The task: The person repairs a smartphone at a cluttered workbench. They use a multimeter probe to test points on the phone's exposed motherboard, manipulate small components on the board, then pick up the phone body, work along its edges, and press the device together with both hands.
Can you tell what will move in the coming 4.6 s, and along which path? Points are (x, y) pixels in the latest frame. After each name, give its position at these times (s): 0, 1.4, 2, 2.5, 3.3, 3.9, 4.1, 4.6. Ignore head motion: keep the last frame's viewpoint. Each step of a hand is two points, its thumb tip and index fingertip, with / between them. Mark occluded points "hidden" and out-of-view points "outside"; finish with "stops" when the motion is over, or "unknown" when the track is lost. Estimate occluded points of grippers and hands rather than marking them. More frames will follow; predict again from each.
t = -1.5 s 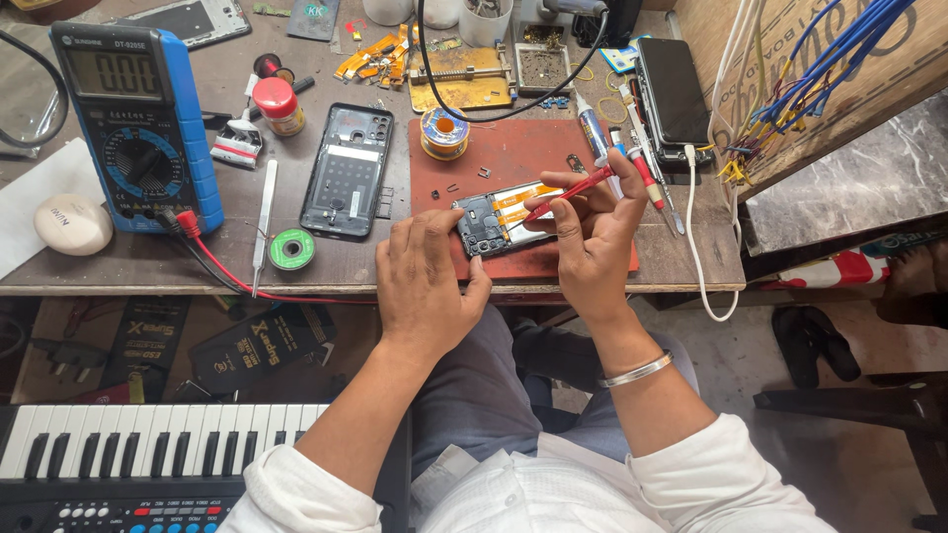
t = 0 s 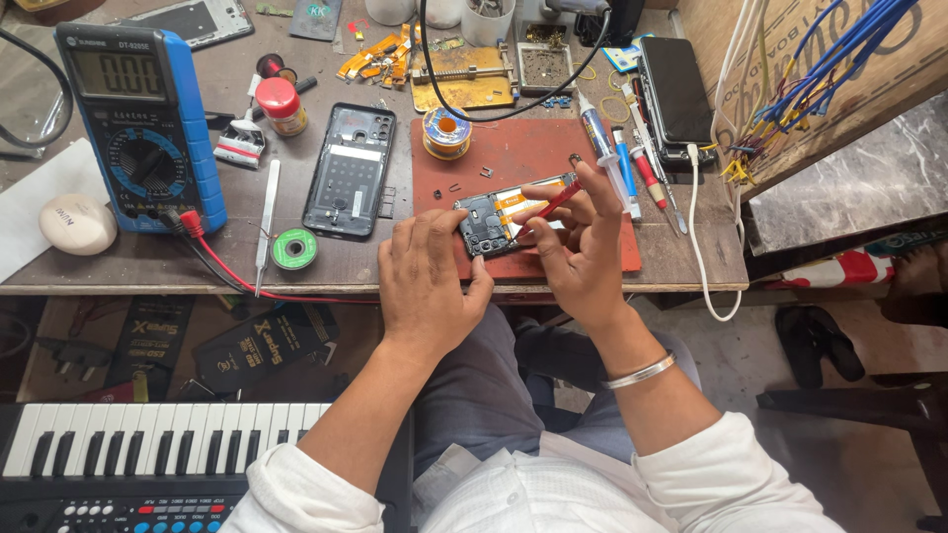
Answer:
red precision screwdriver: (550, 206) (545, 206) (534, 219) stops
right hand: (535, 223)/(577, 168) (526, 227)/(568, 167) (536, 201)/(549, 173) (535, 200)/(549, 167) (535, 200)/(559, 181) (544, 194)/(561, 178) (540, 190)/(554, 175) (540, 199)/(554, 183)

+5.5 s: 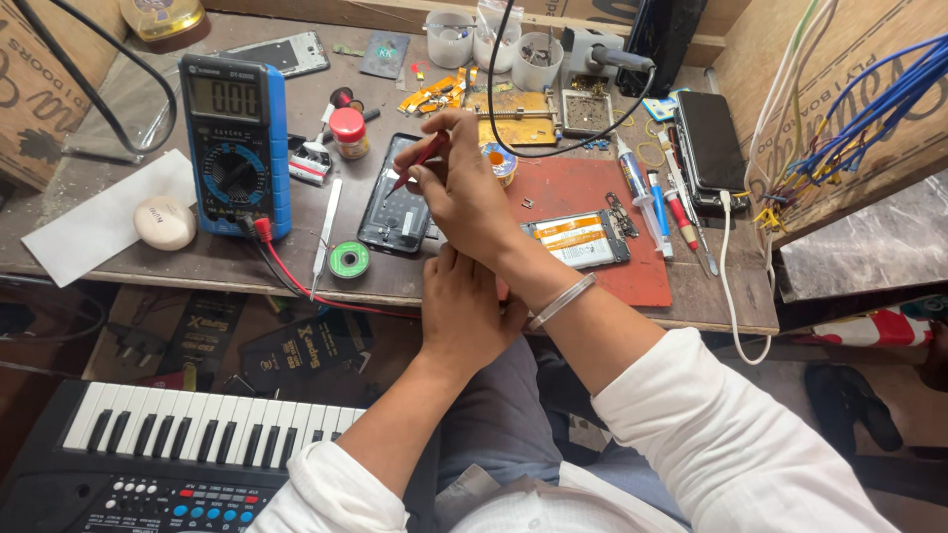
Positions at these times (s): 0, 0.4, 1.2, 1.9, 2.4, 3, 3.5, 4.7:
red precision screwdriver: (419, 160) (411, 166) (434, 164) (579, 233) (576, 241) (573, 244) (524, 226) (528, 236)
left hand: (522, 296)/(495, 250) (532, 292)/(492, 241) (520, 291)/(495, 250) (513, 287)/(493, 230) (514, 288)/(495, 234) (514, 287)/(497, 232) (516, 287)/(497, 238) (515, 287)/(497, 243)
right hand: (414, 168)/(426, 128) (400, 172)/(407, 137) (433, 174)/(447, 145) (567, 240)/(606, 210) (563, 250)/(600, 221) (556, 253)/(589, 225) (516, 237)/(524, 192) (526, 213)/(538, 186)

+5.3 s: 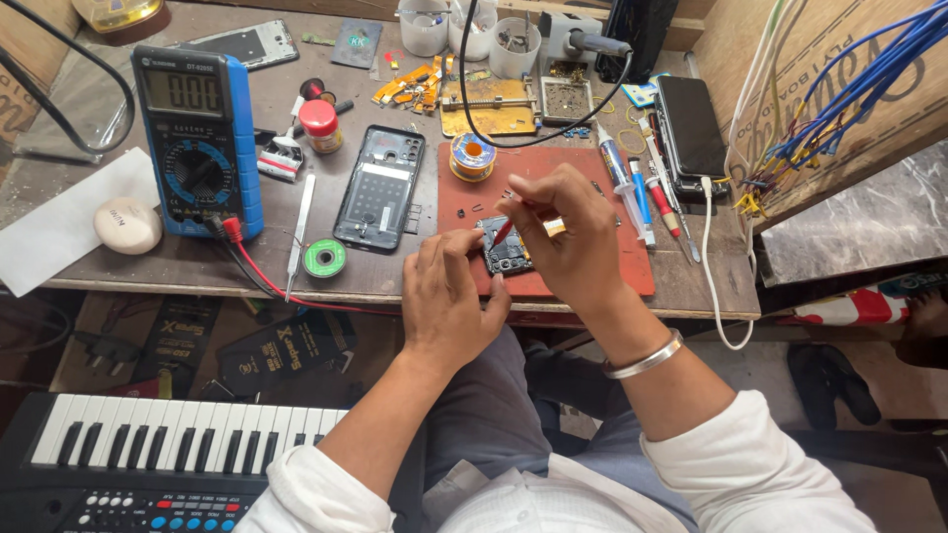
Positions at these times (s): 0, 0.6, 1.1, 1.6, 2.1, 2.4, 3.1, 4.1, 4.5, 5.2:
red precision screwdriver: (507, 228) (506, 228) (502, 226) (498, 176) (430, 139) (422, 161) (616, 192) (590, 180) stops
opened smartphone with exposed board and orange flex cables: (524, 243) (523, 243) (520, 243) (503, 246) (546, 235) (546, 235) (546, 235) (557, 237) (555, 238) (549, 238)
left hand: (497, 280)/(476, 235) (497, 281)/(477, 234) (497, 278)/(476, 236) (499, 278)/(477, 241) (497, 280)/(485, 253) (497, 285)/(480, 254) (499, 275)/(488, 247) (364, 214)/(362, 198) (364, 217)/(353, 207) (502, 232)/(497, 220)
right hand: (505, 204)/(513, 176) (504, 203)/(513, 179) (508, 203)/(507, 178) (486, 199)/(505, 133) (427, 147)/(439, 117) (418, 176)/(427, 132) (614, 195)/(656, 140) (588, 198)/(602, 146) stops

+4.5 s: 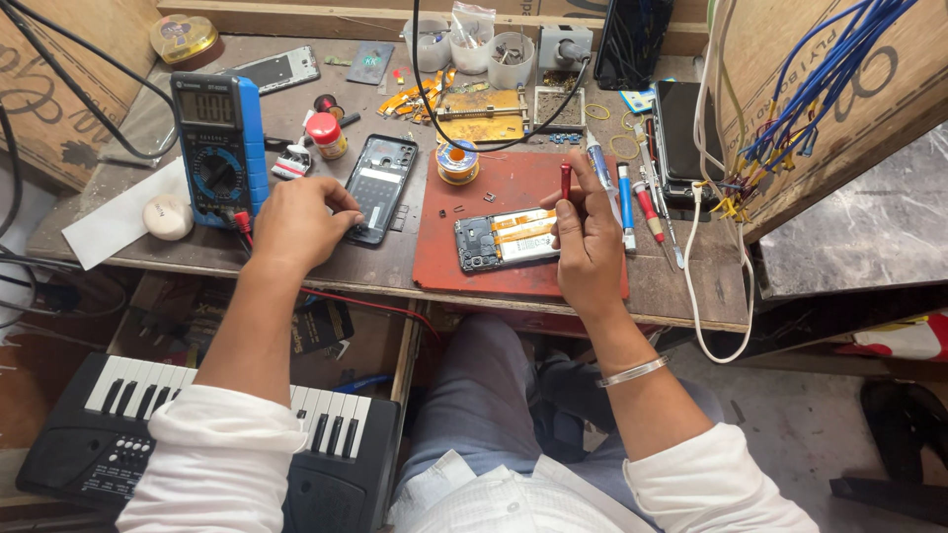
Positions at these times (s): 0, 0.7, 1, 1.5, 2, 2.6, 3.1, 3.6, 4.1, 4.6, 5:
red precision screwdriver: (564, 187) (563, 186) (562, 187) (561, 187) (560, 187) (561, 187) (561, 188) (562, 189) (562, 189) (499, 218) (476, 231)
left hand: (360, 219)/(352, 210) (483, 235)/(482, 223) (486, 238)/(486, 229) (487, 242)/(483, 230) (493, 252)/(480, 232) (493, 252)/(480, 241) (491, 258)/(480, 238) (493, 258)/(471, 234) (488, 252)/(461, 240) (460, 271)/(451, 254) (471, 280)/(466, 264)
right hand: (561, 203)/(575, 152) (562, 205)/(574, 154) (561, 206)/(574, 157) (560, 207)/(574, 155) (560, 205)/(574, 154) (561, 207)/(575, 156) (559, 206)/(573, 155) (560, 209)/(574, 158) (561, 209)/(574, 157) (519, 232)/(508, 183) (509, 246)/(479, 199)

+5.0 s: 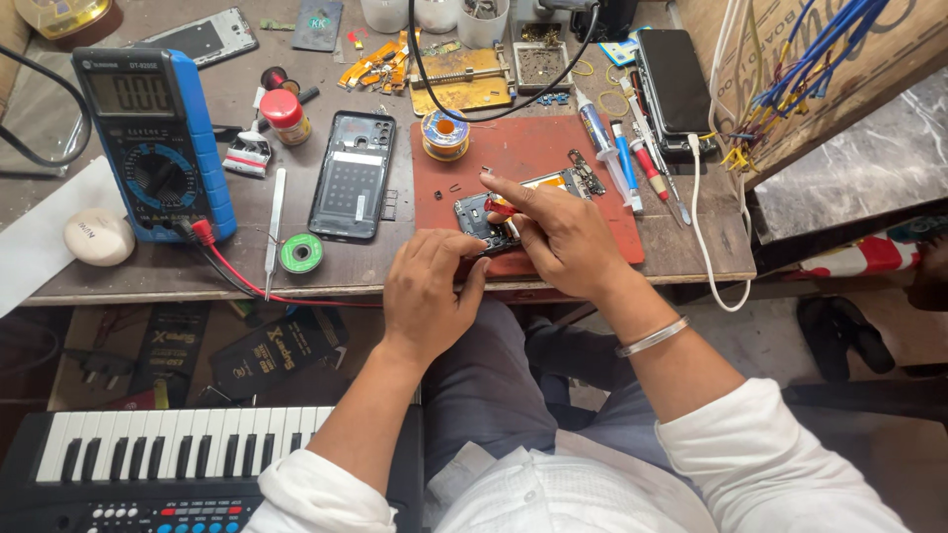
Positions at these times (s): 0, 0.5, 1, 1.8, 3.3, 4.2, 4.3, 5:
red precision screwdriver: (499, 209) (519, 204) (655, 160) (610, 172) (607, 185) stops
black phone back cover: (353, 175) (353, 175) (353, 175) (353, 175) (350, 173) (433, 238) (436, 249) (443, 248)
left hand: (483, 262)/(478, 245) (483, 256)/(477, 245) (481, 257)/(477, 252) (477, 261)/(476, 256) (477, 265)/(476, 258) (358, 211)/(412, 185) (353, 209)/(417, 178) (352, 216)/(380, 173)
right hand: (519, 221)/(487, 172) (528, 200)/(511, 153) (646, 139)/(670, 102) (603, 188)/(606, 178) (371, 170)/(387, 145) (466, 223)/(501, 188) (468, 230)/(500, 196) (433, 233)/(439, 201)

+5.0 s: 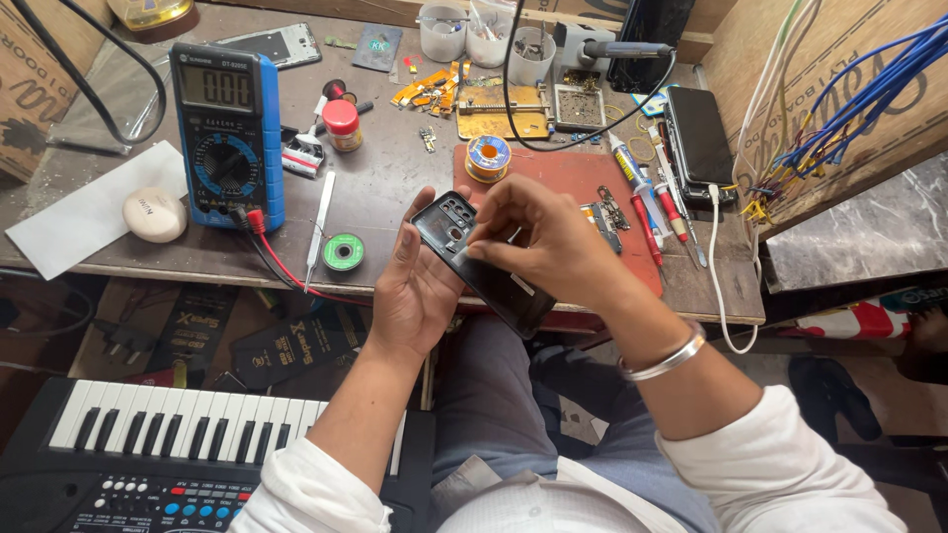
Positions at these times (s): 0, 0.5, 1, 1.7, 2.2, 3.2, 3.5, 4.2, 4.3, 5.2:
left hand: (403, 225)/(429, 188) (413, 231)/(429, 196) (411, 229)/(427, 198) (416, 231)/(426, 197) (420, 231)/(423, 196) (441, 249)/(432, 202) (444, 252)/(436, 203) (443, 250)/(436, 202) (444, 251)/(437, 203) (415, 226)/(433, 199)
right hand: (474, 249)/(483, 220) (465, 248)/(484, 212) (511, 235)/(537, 191) (515, 232)/(533, 184) (519, 228)/(542, 190) (497, 229)/(530, 200) (495, 230)/(517, 198) (497, 232)/(509, 210) (497, 228)/(506, 207) (509, 218)/(523, 202)

